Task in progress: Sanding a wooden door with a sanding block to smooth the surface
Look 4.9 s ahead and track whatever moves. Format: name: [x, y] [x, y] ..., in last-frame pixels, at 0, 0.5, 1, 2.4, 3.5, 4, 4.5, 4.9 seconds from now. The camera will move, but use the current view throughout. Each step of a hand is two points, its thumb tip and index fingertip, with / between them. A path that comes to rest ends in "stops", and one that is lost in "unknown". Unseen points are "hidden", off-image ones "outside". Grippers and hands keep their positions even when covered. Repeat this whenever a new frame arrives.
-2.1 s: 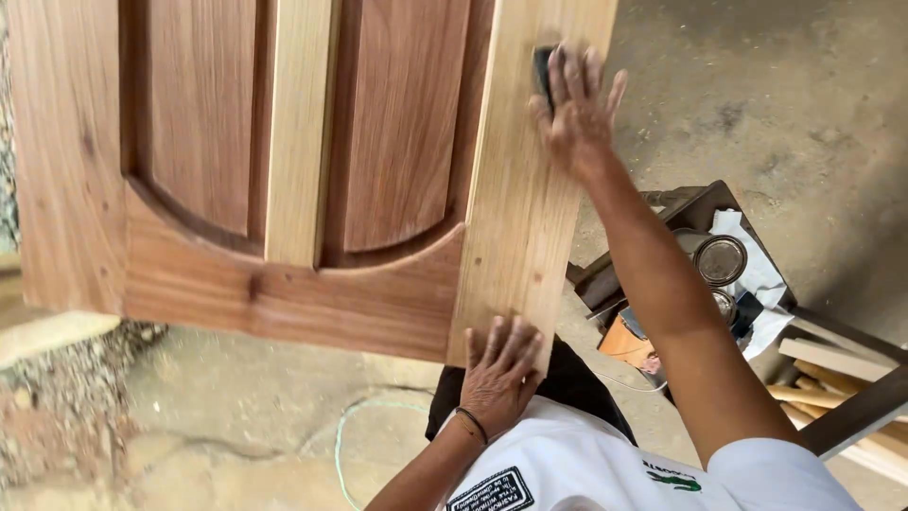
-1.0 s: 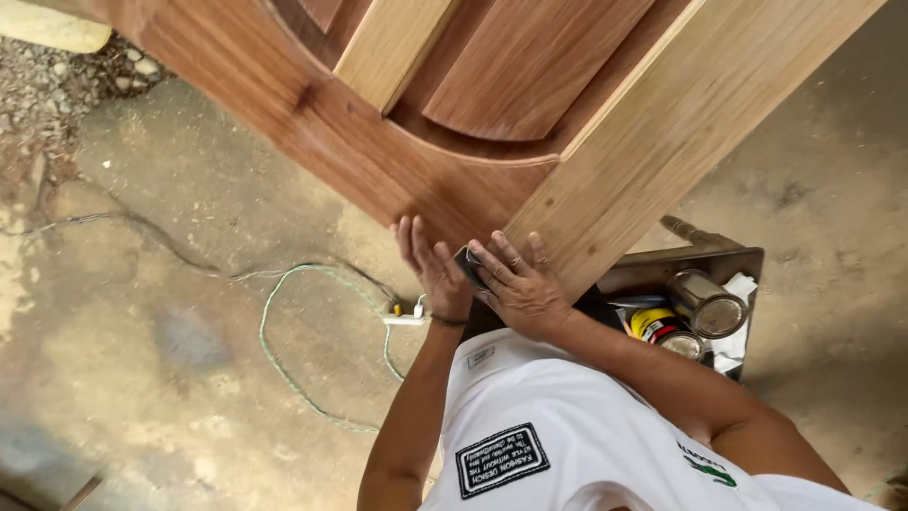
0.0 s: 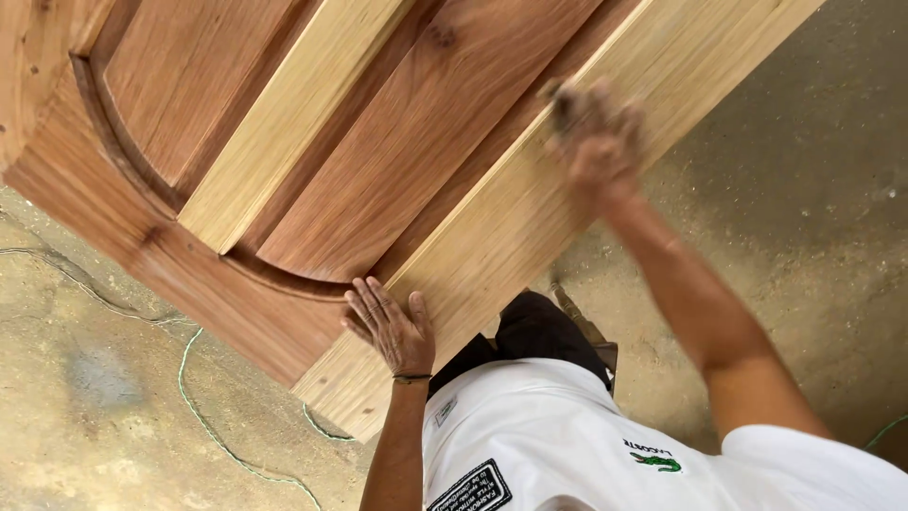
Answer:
small dark sanding block: [563, 108] [469, 262] outside hidden hidden [556, 80] outside outside
left hand: [417, 295]/[370, 278] [418, 289]/[374, 272] [423, 288]/[380, 273] [634, 107]/[593, 71] [379, 336]/[347, 357] [390, 329]/[357, 348] [519, 148]/[469, 148] outside
right hand: [549, 140]/[555, 89] [502, 256]/[467, 241] [702, 20]/outside outside [492, 201]/[465, 197] [578, 98]/[554, 82] outside outside

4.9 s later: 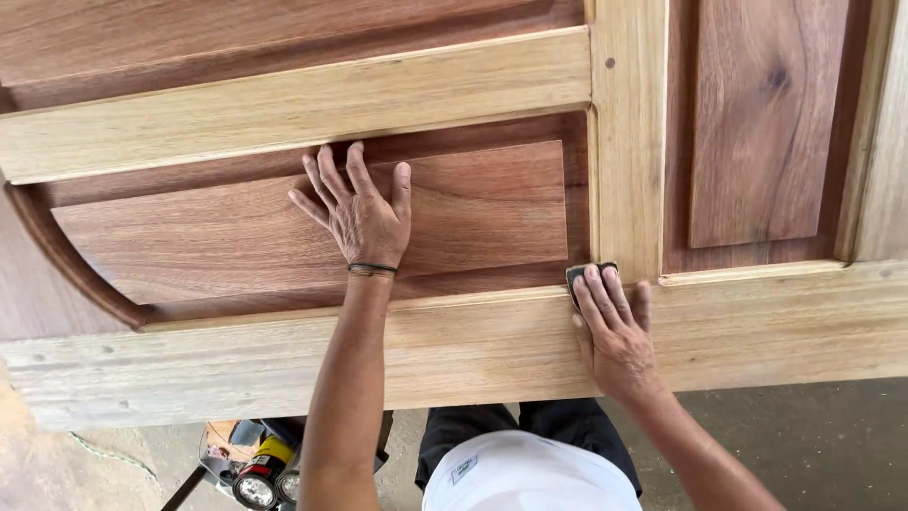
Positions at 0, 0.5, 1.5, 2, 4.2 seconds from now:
small dark sanding block: [587, 282] [596, 250] [590, 214] [637, 217] hidden
right hand: [575, 310]/[574, 273] [575, 273]/[570, 237] [581, 231]/[568, 207] [632, 248]/[621, 216] unknown

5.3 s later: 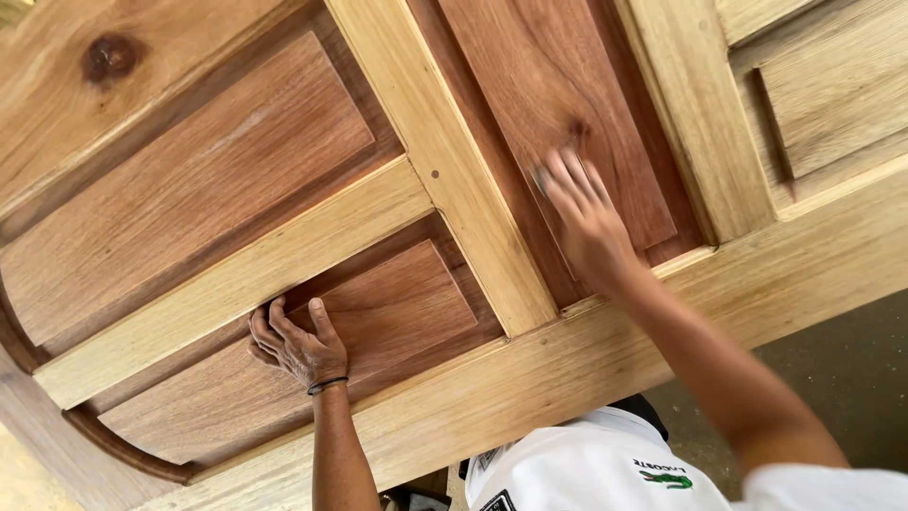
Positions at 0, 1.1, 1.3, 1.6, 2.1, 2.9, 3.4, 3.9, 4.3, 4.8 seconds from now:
small dark sanding block: [542, 180] [648, 178] [585, 28] outside [611, 84] [680, 92] [658, 45] [713, 60] [864, 66] [804, 112]
left hand: [312, 300]/[281, 301] [380, 144]/[334, 131] [388, 121]/[342, 110] [384, 119]/[344, 113] [384, 117]/[346, 108] [383, 114]/[352, 107] [388, 114]/[356, 111] [535, 106]/[493, 79] [679, 115]/[646, 75] [679, 108]/[648, 75]
right hand: [581, 201]/[543, 165] [660, 213]/[647, 175] [599, 66]/[585, 27] outside [632, 119]/[611, 79] [699, 119]/[683, 79] [699, 75]/[671, 23] [704, 112]/[706, 77] [878, 102]/[869, 64] [840, 153]/[827, 101]

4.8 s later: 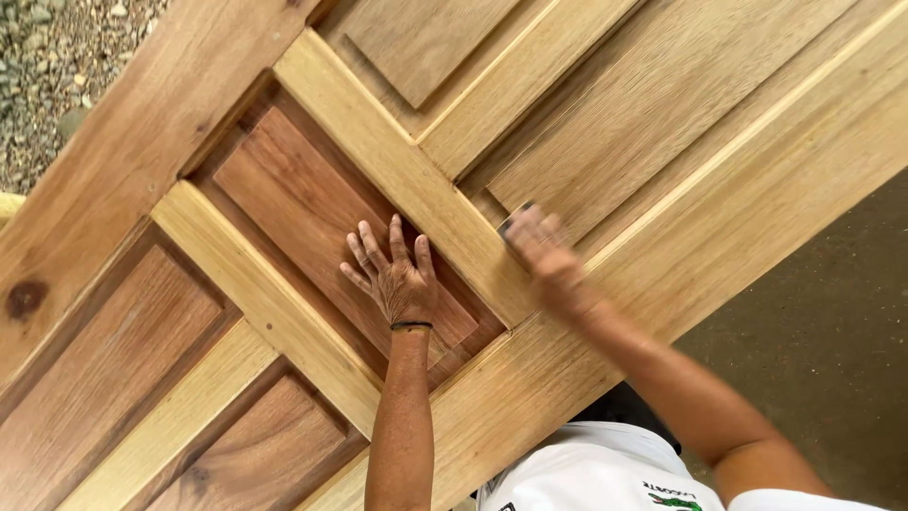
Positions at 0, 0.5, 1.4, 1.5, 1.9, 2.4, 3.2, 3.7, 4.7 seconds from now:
small dark sanding block: [515, 221] [673, 36] [644, 30] outside [495, 168] outside [649, 12] [585, 87] hidden
left hand: [422, 239]/[395, 218] [420, 231]/[395, 215] [442, 196]/[401, 217] [442, 196]/[400, 216] [441, 196]/[401, 217] [440, 196]/[399, 216] [439, 202]/[400, 221] [438, 203]/[398, 222] [432, 217]/[401, 226]
right hand: [558, 243]/[523, 212] [695, 62]/[672, 41] [663, 58]/[636, 33] outside [533, 178]/[504, 180] outside [641, 16]/[631, 15] [584, 74]/[574, 91] [494, 177]/[492, 186]

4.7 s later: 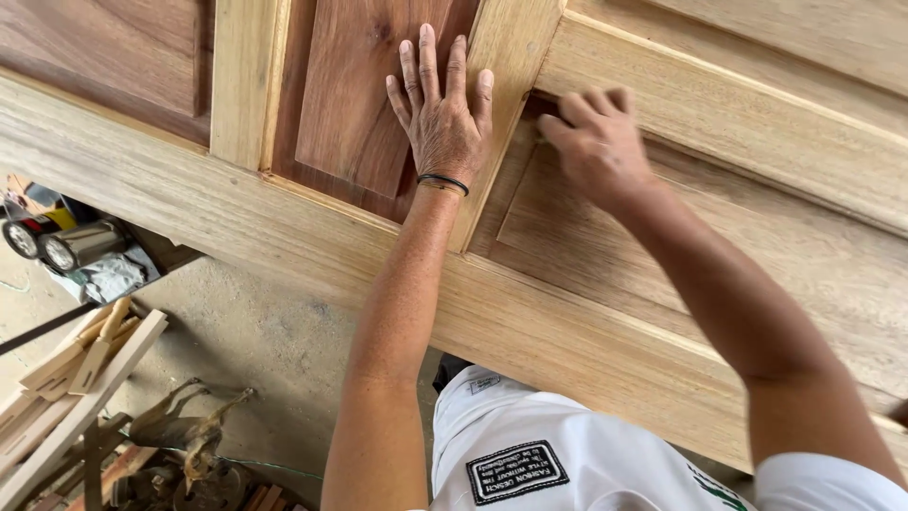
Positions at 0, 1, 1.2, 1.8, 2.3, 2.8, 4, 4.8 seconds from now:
small dark sanding block: hidden [500, 192] [525, 130] [519, 150] [513, 161] [528, 134] [561, 181] [623, 163]
left hand: [491, 77]/[463, 41] [495, 78]/[477, 18] [488, 69]/[471, 17] [488, 66]/[471, 15] [487, 71]/[470, 14] [488, 72]/[470, 17] [489, 63]/[472, 17] [489, 143]/[450, 96]
right hand: [567, 128]/[556, 131] [489, 204]/[515, 173] [519, 156]/[544, 122] [512, 169]/[533, 127] [501, 182]/[516, 139] [518, 155]/[525, 114] [561, 200]/[552, 170] [605, 163]/[596, 148]

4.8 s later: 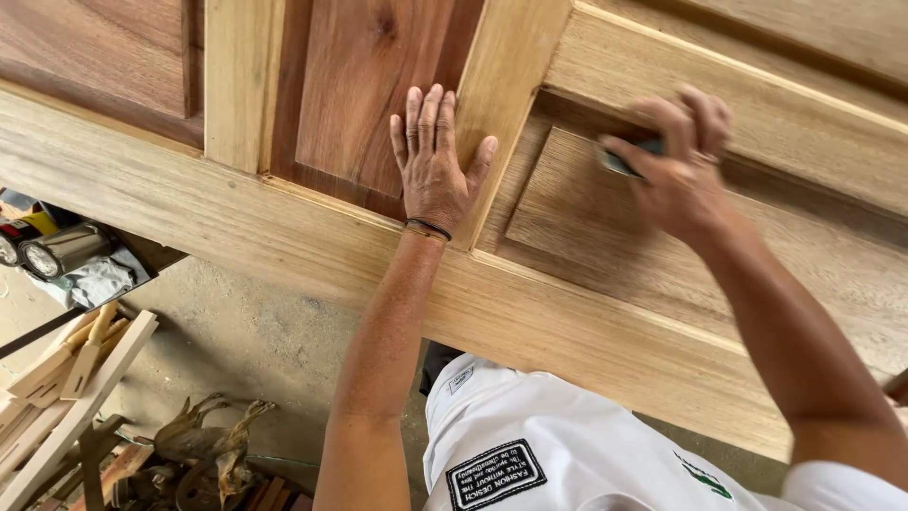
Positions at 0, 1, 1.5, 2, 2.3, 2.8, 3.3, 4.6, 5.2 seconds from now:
small dark sanding block: [627, 156] [805, 212] [851, 232] outside outside [867, 377] [844, 368] [682, 317] [629, 301]
left hand: [491, 141]/[448, 94] [508, 138]/[465, 93] [511, 142]/[466, 95] [519, 145]/[474, 99] [519, 147]/[476, 103] [518, 144]/[477, 100] [506, 141]/[466, 99] [474, 256]/[429, 222] [469, 262]/[426, 228]
right hand: [608, 157]/[600, 142] [815, 215]/[820, 202] [854, 246]/[887, 222] outside outside [867, 384]/[862, 384] [852, 378]/[852, 370] [688, 319]/[677, 303] [644, 298]/[625, 282]

